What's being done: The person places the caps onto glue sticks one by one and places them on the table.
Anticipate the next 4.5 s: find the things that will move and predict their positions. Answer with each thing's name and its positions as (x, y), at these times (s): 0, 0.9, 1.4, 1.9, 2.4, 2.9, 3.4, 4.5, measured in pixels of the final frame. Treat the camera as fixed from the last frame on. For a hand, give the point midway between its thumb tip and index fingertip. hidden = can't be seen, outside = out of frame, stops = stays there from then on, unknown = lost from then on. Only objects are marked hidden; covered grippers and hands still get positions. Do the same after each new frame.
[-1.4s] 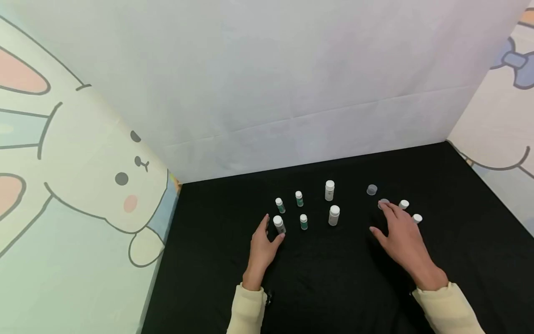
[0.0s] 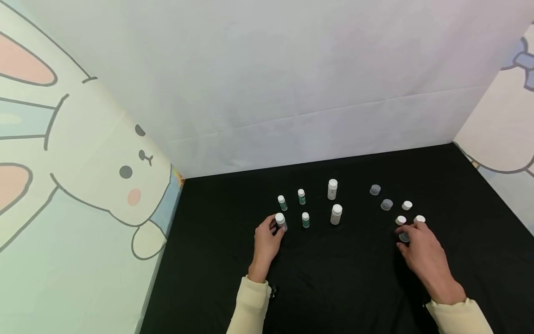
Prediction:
large white glue stick: (281, 223) (281, 223) (281, 224) (283, 227) (286, 229) (289, 231) (293, 233) (301, 238)
translucent plastic cap: (404, 238) (406, 236) (399, 233) (389, 230) (376, 227) (360, 226) (346, 224) (328, 229)
left hand: (281, 223) (284, 225) (284, 227) (287, 230) (290, 232) (293, 234) (298, 237) (305, 242)
right hand: (403, 242) (410, 239) (403, 236) (393, 232) (381, 230) (365, 229) (350, 227) (332, 232)

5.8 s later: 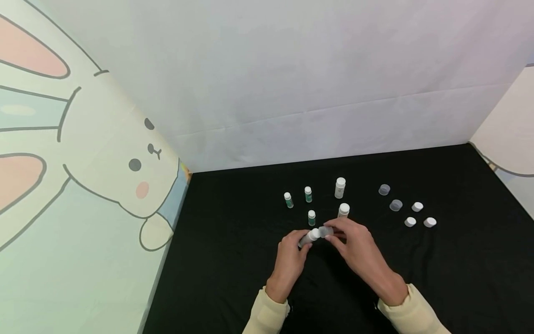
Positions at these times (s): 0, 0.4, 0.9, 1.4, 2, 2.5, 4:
translucent plastic cap: (325, 232) (323, 234) (322, 235) (323, 236) (322, 238) (323, 240) (322, 243)

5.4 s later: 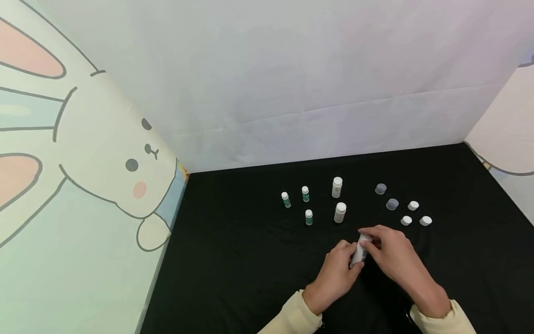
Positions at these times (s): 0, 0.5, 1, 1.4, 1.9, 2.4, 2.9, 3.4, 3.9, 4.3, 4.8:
large white glue stick: (360, 252) (374, 254) (385, 256) (396, 259) (409, 261) (420, 263) (428, 263) (437, 264) stops
translucent plastic cap: (365, 239) (377, 239) (387, 240) (396, 241) (408, 243) (419, 244) (426, 243) (434, 244) (430, 241) (424, 241) (425, 241)
left hand: (367, 260) (380, 263) (392, 268) (402, 270) (414, 274) (424, 274) (434, 275) (443, 275) (443, 278) (437, 276) (433, 276)
right hand: (363, 240) (376, 239) (387, 240) (396, 243) (409, 245) (421, 247) (431, 246) (439, 246) (436, 244) (429, 244) (430, 243)

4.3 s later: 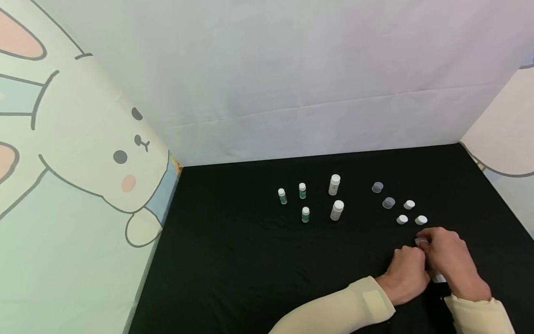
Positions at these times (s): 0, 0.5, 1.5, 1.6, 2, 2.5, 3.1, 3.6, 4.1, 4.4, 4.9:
left hand: (432, 276) (429, 276) (403, 233) (400, 232) (389, 231) (369, 225) (352, 223) (345, 224) (335, 225) (327, 224) (315, 226)
right hand: (425, 243) (427, 243) (424, 229) (423, 229) (419, 227) (415, 224) (412, 222) stops

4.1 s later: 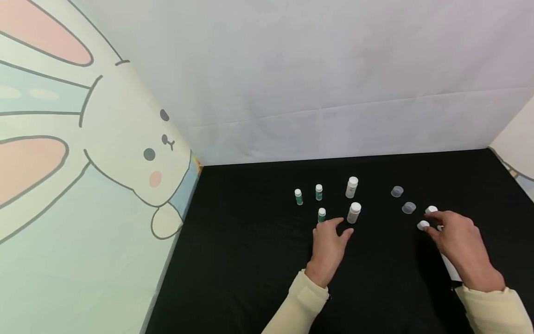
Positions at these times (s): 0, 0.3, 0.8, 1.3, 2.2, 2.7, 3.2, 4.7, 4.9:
small white cap: (423, 225) (423, 225) (423, 225) (423, 225) (423, 225) (423, 225) (425, 227) (409, 222) (405, 222)
left hand: (351, 226) (343, 225) (330, 226) (318, 220) (322, 214) (326, 217) (326, 217) (328, 227) (330, 227)
right hand: (431, 226) (431, 226) (431, 225) (428, 226) (425, 226) (425, 228) (428, 228) (413, 224) (409, 224)

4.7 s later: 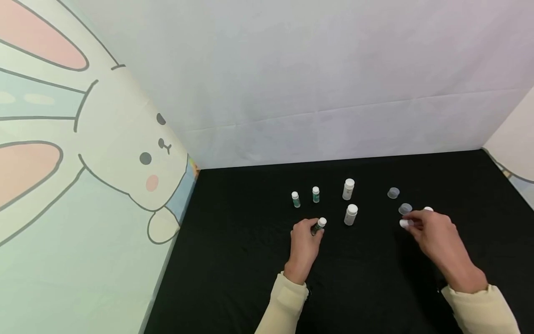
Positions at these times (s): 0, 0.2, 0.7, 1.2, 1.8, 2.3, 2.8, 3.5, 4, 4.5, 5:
small green glue stick: (320, 225) (321, 226) (327, 229) (331, 231) (334, 232) (335, 233) (336, 234) stops
small white cap: (406, 223) (401, 223) (393, 223) (380, 223) (366, 226) (359, 227) (354, 228) (347, 231) stops
left hand: (325, 229) (327, 229) (333, 232) (336, 234) (340, 237) (342, 237) (344, 240) stops
right hand: (410, 225) (406, 225) (398, 226) (385, 225) (370, 227) (363, 229) (357, 232) (351, 235) stops

